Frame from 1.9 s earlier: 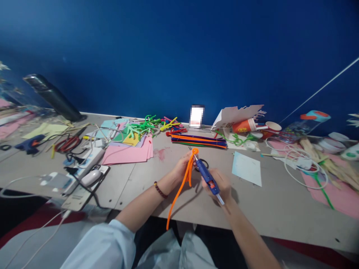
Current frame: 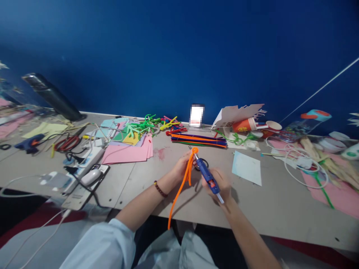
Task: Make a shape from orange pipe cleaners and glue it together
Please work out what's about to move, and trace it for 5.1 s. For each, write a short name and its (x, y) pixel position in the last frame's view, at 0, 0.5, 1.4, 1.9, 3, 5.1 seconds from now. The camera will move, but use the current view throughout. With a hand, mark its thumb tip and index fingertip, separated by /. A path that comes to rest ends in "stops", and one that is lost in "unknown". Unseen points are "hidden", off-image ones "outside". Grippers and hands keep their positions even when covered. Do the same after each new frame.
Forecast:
blue hot glue gun: (207, 175) (206, 175) (206, 175) (207, 175) (206, 175) (213, 154)
right hand: (204, 178)/(206, 175) (203, 177)/(208, 182) (203, 178)/(205, 171) (204, 177)/(205, 171) (203, 177)/(207, 181) (213, 152)/(204, 153)

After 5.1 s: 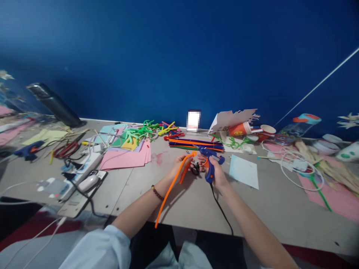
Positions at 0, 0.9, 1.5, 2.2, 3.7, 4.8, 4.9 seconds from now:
blue hot glue gun: (210, 158) (201, 166) stops
right hand: (209, 156)/(201, 157) (198, 170)/(198, 170) (197, 170)/(199, 170) (197, 170)/(202, 175) (197, 170)/(200, 172) (197, 170)/(198, 168) (198, 170)/(198, 168)

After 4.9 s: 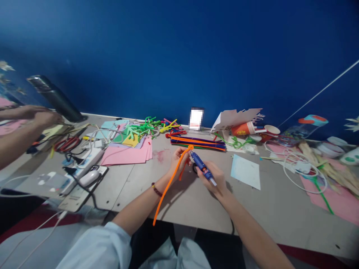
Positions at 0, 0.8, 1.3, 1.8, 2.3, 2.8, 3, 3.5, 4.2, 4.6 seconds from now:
orange pipe cleaner shape: (176, 169) (176, 169) (176, 168) (175, 169) (178, 169) (180, 168) (174, 168) (173, 166) (170, 165) (169, 165)
blue hot glue gun: (201, 165) (202, 166) (201, 165) (201, 166) (203, 166) (204, 165) (205, 165) (205, 164) (206, 164) (217, 157)
right hand: (199, 169)/(199, 167) (199, 169)/(199, 166) (198, 169)/(199, 166) (198, 170)/(199, 167) (199, 169)/(200, 166) (200, 168)/(201, 166) (201, 168)/(201, 167) (201, 166)/(201, 168) (202, 166)/(202, 168) (212, 158)/(209, 161)

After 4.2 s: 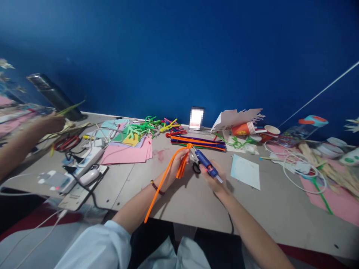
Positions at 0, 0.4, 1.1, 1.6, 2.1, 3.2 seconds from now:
orange pipe cleaner shape: (171, 164) (169, 164) (172, 166) (172, 167) (174, 167) (198, 161)
blue hot glue gun: (206, 164) (217, 157) (260, 175) (252, 176) stops
right hand: (202, 166)/(203, 168) (212, 157)/(209, 160) (263, 167)/(259, 181) (256, 168)/(254, 182) (249, 165)/(250, 173) (196, 156)/(197, 157)

